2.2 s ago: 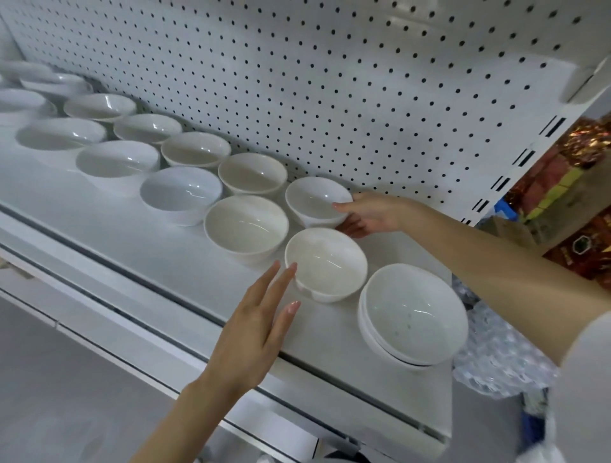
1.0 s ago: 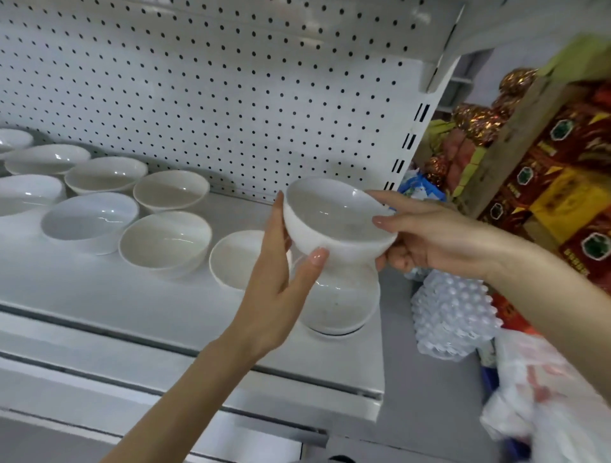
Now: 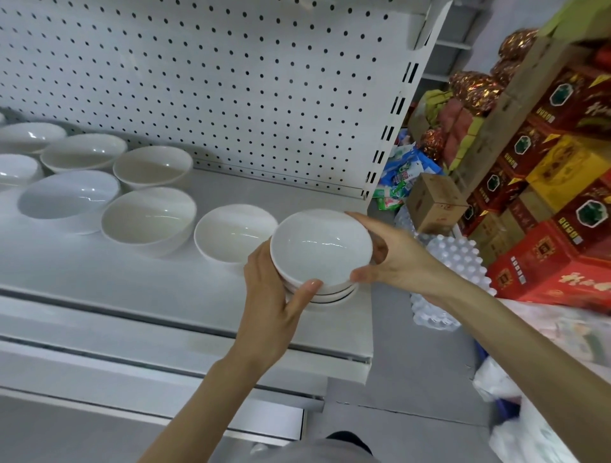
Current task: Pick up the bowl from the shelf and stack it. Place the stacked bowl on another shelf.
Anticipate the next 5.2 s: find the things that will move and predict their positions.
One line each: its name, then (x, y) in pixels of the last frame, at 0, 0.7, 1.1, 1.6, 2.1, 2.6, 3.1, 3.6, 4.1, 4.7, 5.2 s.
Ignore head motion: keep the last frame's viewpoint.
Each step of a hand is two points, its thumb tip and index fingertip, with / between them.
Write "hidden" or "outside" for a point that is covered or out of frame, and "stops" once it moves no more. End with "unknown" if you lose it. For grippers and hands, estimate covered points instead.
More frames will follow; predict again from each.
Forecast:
white ceramic bowl: (321, 249) (322, 249) (320, 247) (371, 282) hidden hidden hidden hidden hidden hidden hidden
stack of two white bowls: (325, 296) (322, 297) (315, 298) (341, 338) outside hidden hidden hidden hidden hidden hidden
left hand: (317, 274)/(284, 232) (304, 271)/(272, 234) (285, 264)/(271, 234) (330, 276)/(323, 231) outside unknown
right hand: (342, 280)/(336, 219) (350, 251)/(348, 218) (361, 244)/(355, 223) (413, 307)/(413, 275) unknown

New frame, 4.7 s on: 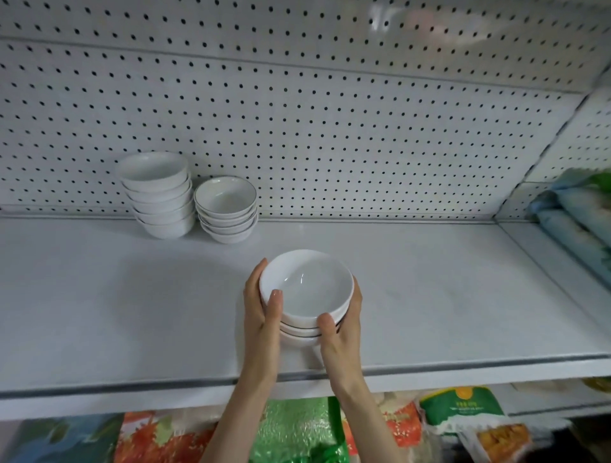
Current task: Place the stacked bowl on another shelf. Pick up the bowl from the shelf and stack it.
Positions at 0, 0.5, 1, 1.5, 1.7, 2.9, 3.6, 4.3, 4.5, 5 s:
white ceramic bowl: (306, 286) (307, 281) (307, 283) (305, 259) (309, 228) (301, 212) hidden hidden hidden hidden
stack of two white bowls: (302, 335) (305, 327) (305, 329) (296, 296) (298, 260) (304, 243) hidden hidden hidden hidden
left hand: (280, 286)/(266, 259) (273, 281)/(268, 257) (272, 285)/(268, 262) (249, 258)/(248, 237) (221, 225)/(216, 199) (114, 364)/(95, 316) unknown
right hand: (316, 312)/(341, 268) (318, 305)/(337, 268) (311, 304)/(341, 267) (289, 303)/(332, 247) (293, 259)/(333, 220) (196, 319)/(170, 248) unknown

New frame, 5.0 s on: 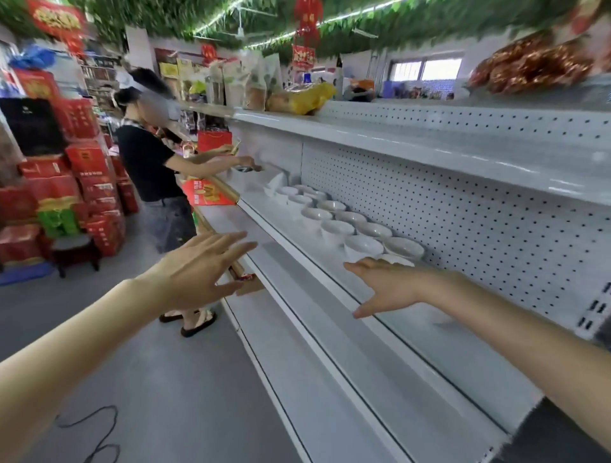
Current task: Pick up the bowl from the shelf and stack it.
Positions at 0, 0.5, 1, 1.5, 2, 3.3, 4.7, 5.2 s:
small white bowl: (316, 215) (316, 215) (316, 215) (316, 215) (310, 213) (265, 197) (252, 177) (252, 177)
small white bowl: (300, 201) (300, 201) (300, 201) (300, 201) (300, 201) (300, 201) (292, 198) (283, 182)
left hand: (246, 283)/(256, 237) (247, 215)/(255, 195) (262, 191)/(268, 183) (271, 196)/(282, 192) (269, 198)/(281, 194) (253, 191)/(266, 194) (262, 179)/(275, 187) (260, 174)/(271, 175)
right hand: (351, 311)/(343, 255) (308, 234)/(314, 205) (291, 203)/(301, 187) (287, 204)/(309, 192) (289, 204)/(312, 195) (255, 203)/(280, 197) (277, 194)/(296, 184) (269, 176)/(288, 169)

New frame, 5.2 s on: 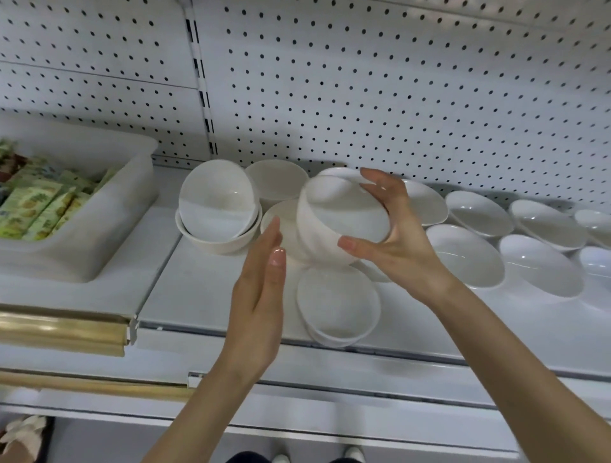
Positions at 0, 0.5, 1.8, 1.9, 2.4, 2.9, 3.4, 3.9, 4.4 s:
small white bowl: (337, 305) (337, 305) (344, 337) (344, 338) (348, 336) (347, 337) (340, 340) stops
small white bowl: (342, 218) (350, 271) (345, 291) (345, 290) (349, 290) (352, 289) (349, 309) (349, 309) (346, 331)
small white bowl: (341, 173) (341, 173) (341, 173) (341, 173) (341, 173) (344, 185) (400, 182) (365, 265) (351, 272)
left hand: (276, 250)/(279, 216) (317, 296)/(310, 250) (317, 272)/(317, 260) (315, 269)/(314, 255) (319, 266)/(330, 256) (320, 260)/(325, 255) (290, 268)/(299, 240) (292, 259)/(310, 231) (297, 259)/(317, 235)
right hand: (337, 242)/(360, 173) (336, 318)/(363, 232) (364, 219)/(381, 174) (355, 206)/(373, 163) (334, 196)/(357, 150) (332, 193)/(358, 148) (405, 188)/(432, 111) (360, 295)/(384, 189) (338, 305)/(364, 203)

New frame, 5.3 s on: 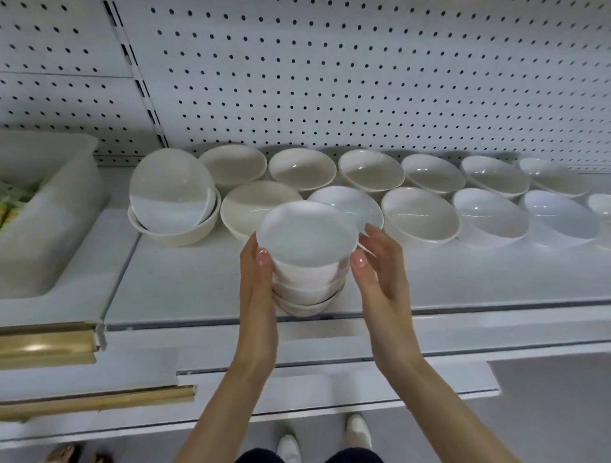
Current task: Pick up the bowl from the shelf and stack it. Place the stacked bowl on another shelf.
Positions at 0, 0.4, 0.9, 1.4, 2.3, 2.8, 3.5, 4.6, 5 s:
small white bowl: (306, 305) (309, 309) outside outside outside outside outside outside outside
small white bowl: (307, 289) (315, 296) outside outside outside outside outside outside outside
small white bowl: (306, 241) (321, 244) outside hidden outside outside outside outside outside
left hand: (263, 249)/(270, 222) (282, 248)/(273, 223) outside/(501, 247) outside outside outside outside outside outside
right hand: (354, 259)/(359, 225) (339, 257)/(339, 227) outside/(606, 271) outside outside outside outside outside outside

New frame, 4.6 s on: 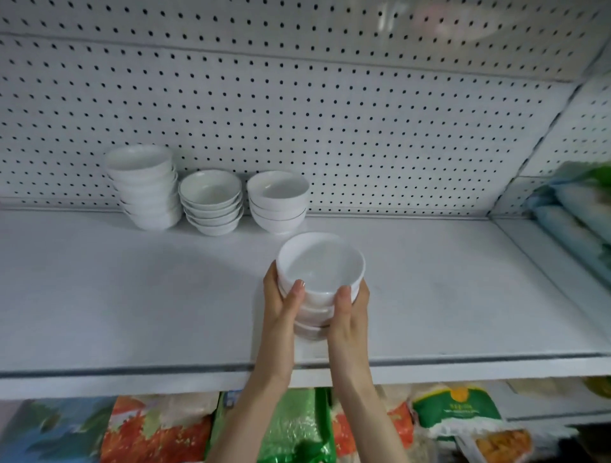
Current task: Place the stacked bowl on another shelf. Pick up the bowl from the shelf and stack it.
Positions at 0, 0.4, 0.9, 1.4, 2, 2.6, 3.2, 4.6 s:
small white bowl: (313, 329) (329, 297) (334, 289) (333, 233) (334, 223) (296, 343) hidden hidden
small white bowl: (316, 314) (331, 283) (338, 277) (338, 218) (337, 209) (298, 321) hidden hidden
small white bowl: (321, 266) (333, 242) (341, 241) (342, 192) (341, 182) (303, 287) hidden hidden
left hand: (307, 281)/(292, 256) (321, 265)/(305, 242) (289, 260)/(270, 237) (255, 295)/(239, 284) (254, 291)/(235, 279) outside unknown
right hand: (339, 287)/(347, 260) (351, 262)/(351, 247) (323, 302)/(354, 250) (324, 232)/(359, 199) (324, 223)/(358, 202) outside/(19, 432) unknown

